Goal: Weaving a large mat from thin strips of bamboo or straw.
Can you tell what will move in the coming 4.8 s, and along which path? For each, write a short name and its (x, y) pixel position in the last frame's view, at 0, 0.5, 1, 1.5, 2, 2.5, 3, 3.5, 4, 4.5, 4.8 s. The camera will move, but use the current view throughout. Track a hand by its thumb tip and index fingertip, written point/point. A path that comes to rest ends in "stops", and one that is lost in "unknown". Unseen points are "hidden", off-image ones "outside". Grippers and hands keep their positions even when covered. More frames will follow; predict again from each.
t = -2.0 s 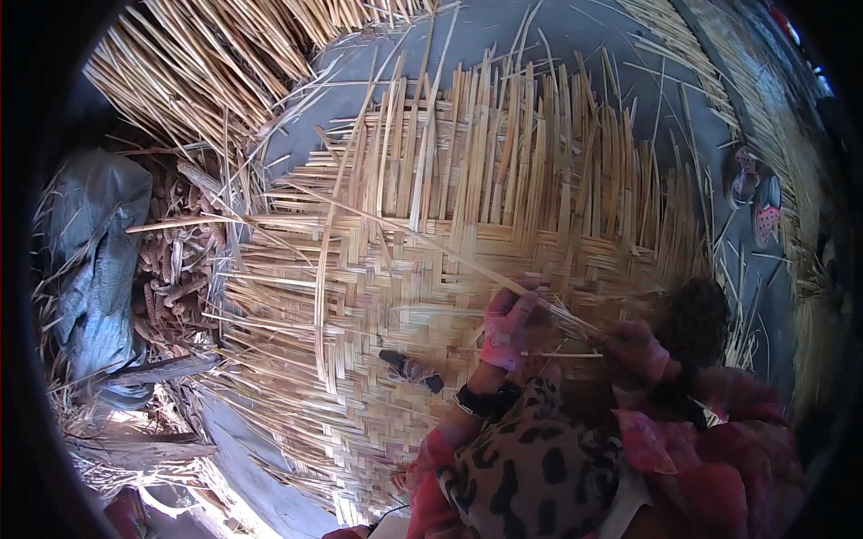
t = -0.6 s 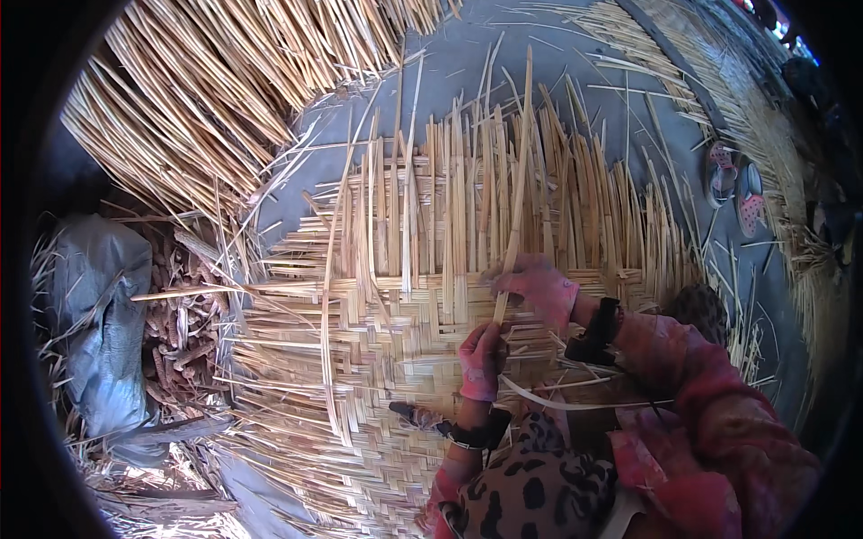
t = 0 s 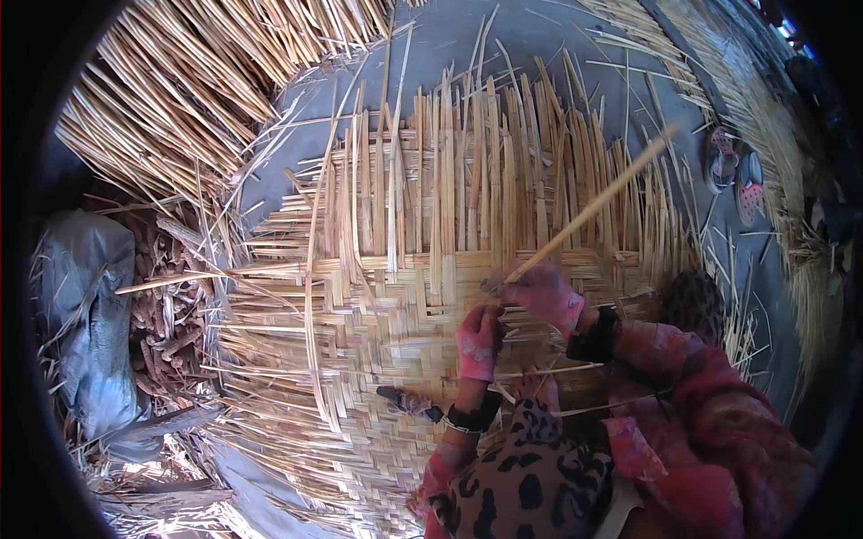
tan flat reed strip: (573, 224) (397, 251) (617, 268) hidden hidden hidden hidden hidden hidden hidden hidden
long thick reed stalk: hidden hidden hidden (714, 321) (737, 306) (753, 330) (765, 354) (695, 440) (713, 476) stops
pale reed strip with purple band: hidden hidden hidden hidden hidden hidden hidden hidden (769, 347) (747, 337) (696, 367)
left hand: (492, 307)/(501, 310) (456, 290)/(461, 277) (576, 253)/(580, 246) (584, 360)/(577, 370) (640, 323)/(635, 322) (631, 292)/(631, 285) (562, 293)/(565, 292) (675, 369)/(685, 358) (666, 383)/(677, 392) (673, 382)/(679, 387) (661, 375)/(667, 365)
right hand: (500, 289)/(491, 281) (532, 359)/(515, 342) (775, 347)/(772, 340) (691, 302)/(693, 294) (723, 314)/(719, 305) (690, 314)/(688, 305) (759, 298)/(757, 289) (701, 399)/(704, 401) (729, 389)/(729, 384) (727, 388)/(726, 382) (688, 408)/(689, 399)

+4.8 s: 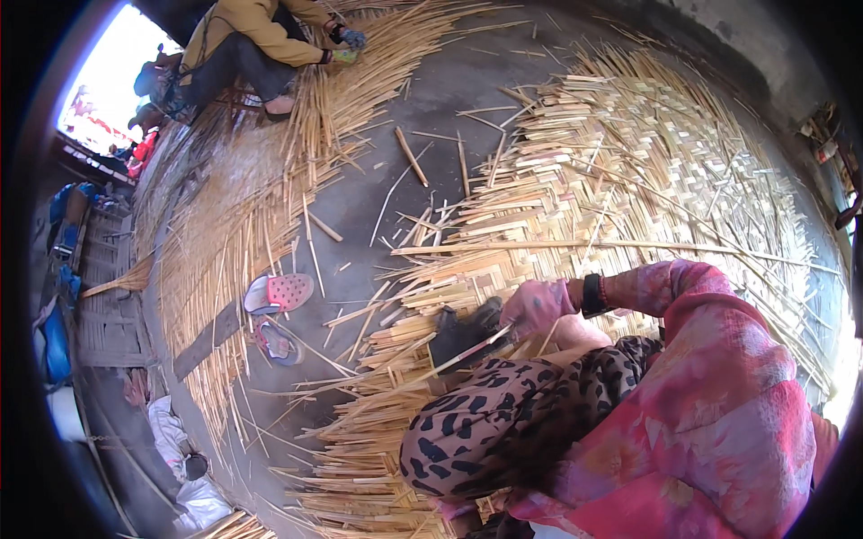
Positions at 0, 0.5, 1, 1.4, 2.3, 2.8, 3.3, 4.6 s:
pale reed strip with purple band: (458, 357) (404, 427) (354, 485) (367, 515) outside outside outside outside
left hand: (472, 419)/(464, 405) (393, 478)/(388, 467) (364, 501)/(355, 502) outside outside outside outside outside
right hand: (513, 336)/(503, 330) (429, 415)/(425, 413) (366, 463)/(356, 456) (378, 524)/(362, 519) (413, 538)/(414, 533) (456, 516)/(452, 518) outside outside

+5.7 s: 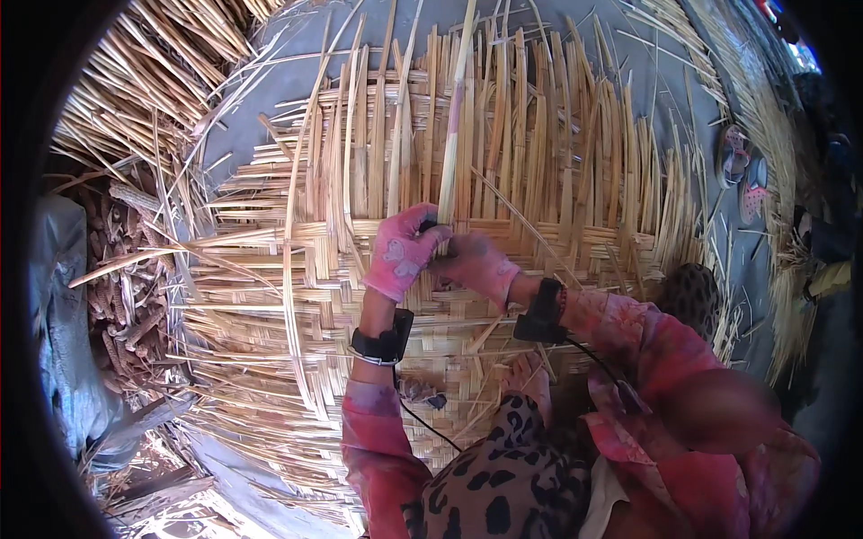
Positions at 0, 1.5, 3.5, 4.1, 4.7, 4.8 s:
pale reed strip with purple band: (454, 115) (496, 117) hidden hidden hidden hidden
long tapered reed strip: hidden hidden (612, 331) (721, 275) (685, 293) (687, 294)
left hand: (442, 233)/(437, 222) (440, 235)/(435, 204) (593, 323)/(594, 312) (689, 252)/(673, 245) (587, 282)/(576, 275) (590, 296)/(578, 287)
right hand: (431, 271)/(442, 270) (552, 255)/(552, 246) (649, 324)/(639, 312) (737, 291)/(735, 281) (617, 295)/(621, 278) (606, 298)/(608, 282)

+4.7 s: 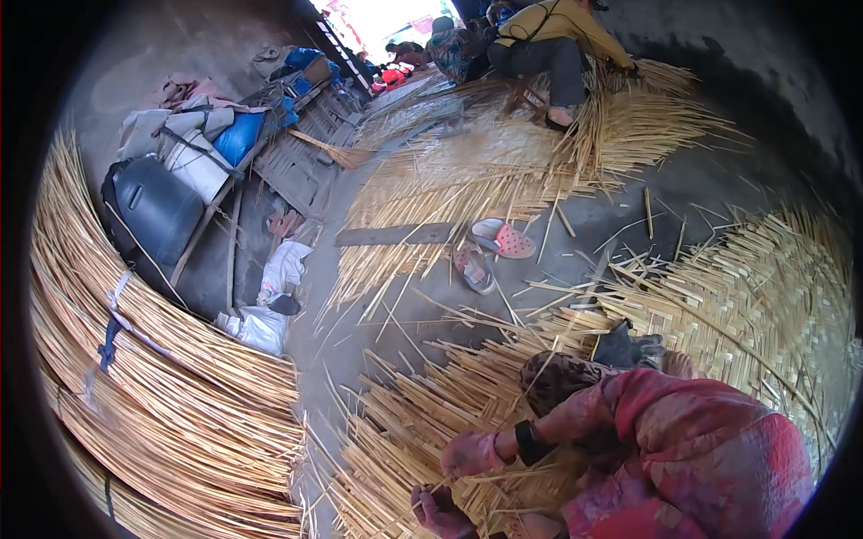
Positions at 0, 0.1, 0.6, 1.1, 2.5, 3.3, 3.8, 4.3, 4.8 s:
long tapered reed strip: (519, 398) (522, 395) (522, 426) (485, 428) (523, 402) (417, 512) (372, 407) (402, 441) (398, 441)
left hand: (434, 491)/(430, 492) (436, 495)/(432, 496) (431, 511)/(430, 505) (445, 507)/(439, 503) (394, 538)/(397, 533) outside (378, 535)/(380, 532) (414, 501)/(407, 500) (391, 490)/(413, 487)
right hand: (461, 473)/(457, 465) (467, 477)/(464, 468) (470, 491)/(467, 487) (472, 487)/(470, 484) (475, 472)/(475, 465) (454, 453)/(459, 446) (419, 410)/(416, 407) (425, 453)/(425, 455) (420, 450)/(422, 449)

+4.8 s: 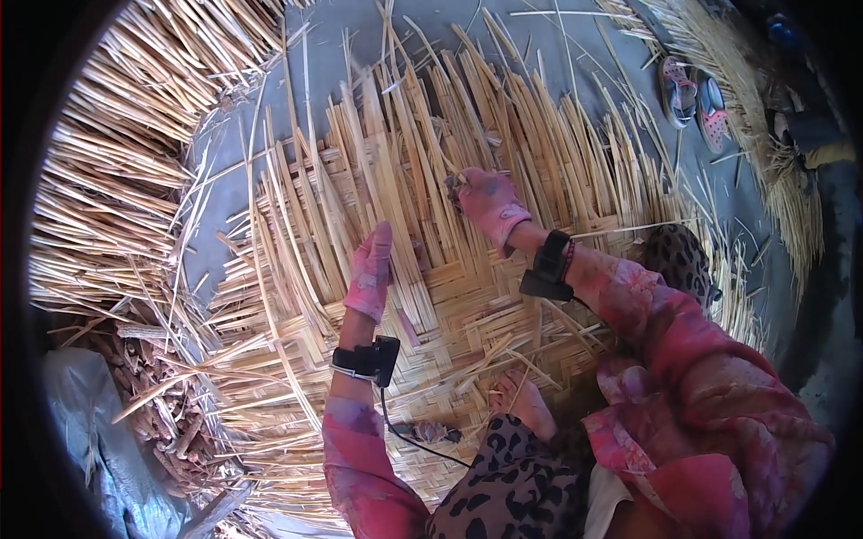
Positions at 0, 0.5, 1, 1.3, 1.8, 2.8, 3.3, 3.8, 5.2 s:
long tapered reed strip: (438, 148) (427, 147) (432, 188) (432, 204) (423, 256) (369, 281) (365, 277) (365, 283) (367, 290)
left hand: (376, 222)/(404, 232) (388, 216)/(414, 224) (414, 219)/(419, 204) (354, 214)/(358, 197) (325, 284)/(339, 274) (357, 293)/(348, 273) (358, 279)/(345, 262) (360, 274)/(356, 260) (351, 293)/(354, 282)
right hand: (462, 186)/(461, 184) (450, 195)/(456, 190) (447, 190)/(431, 194) (449, 224)/(443, 217) (505, 231)/(509, 226) (394, 283)/(386, 273) (391, 288)/(389, 276) (395, 294)/(392, 285) (398, 273)/(393, 272)

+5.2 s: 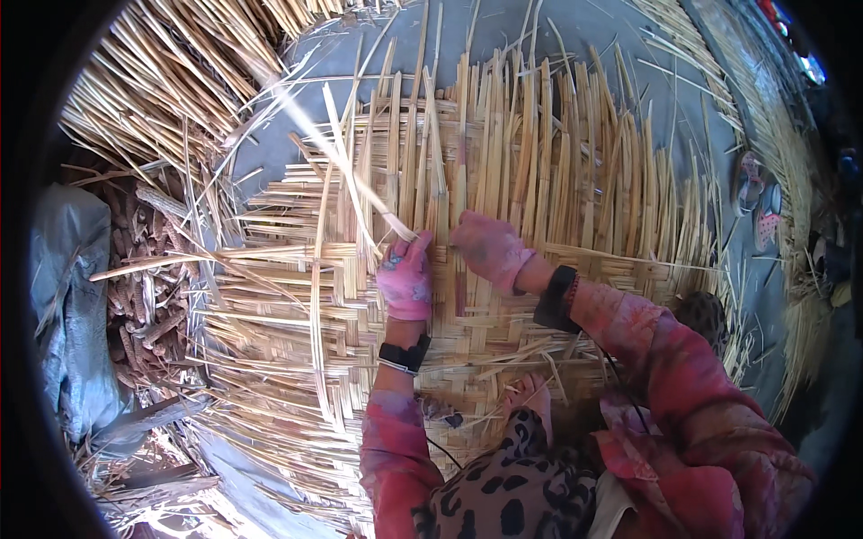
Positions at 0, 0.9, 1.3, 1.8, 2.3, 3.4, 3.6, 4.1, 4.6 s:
long tapered reed strip: (429, 247) (398, 234) (407, 231) (399, 241) (406, 248) (363, 242) stops
left hand: (412, 243)/(420, 234) (362, 220)/(362, 212) (385, 214)/(374, 200) (378, 226)/(376, 205) (355, 236)/(356, 225) (335, 224)/(331, 205) (342, 229)/(341, 220) (332, 223)/(329, 206) (388, 290)/(374, 266)
right hand: (466, 242)/(460, 240) (409, 252)/(410, 240) (413, 247)/(415, 237) (410, 236)/(408, 232) (424, 245)/(414, 239) (359, 232)/(362, 237) (360, 227)/(364, 235) (374, 250)/(354, 223) (404, 280)/(385, 265)

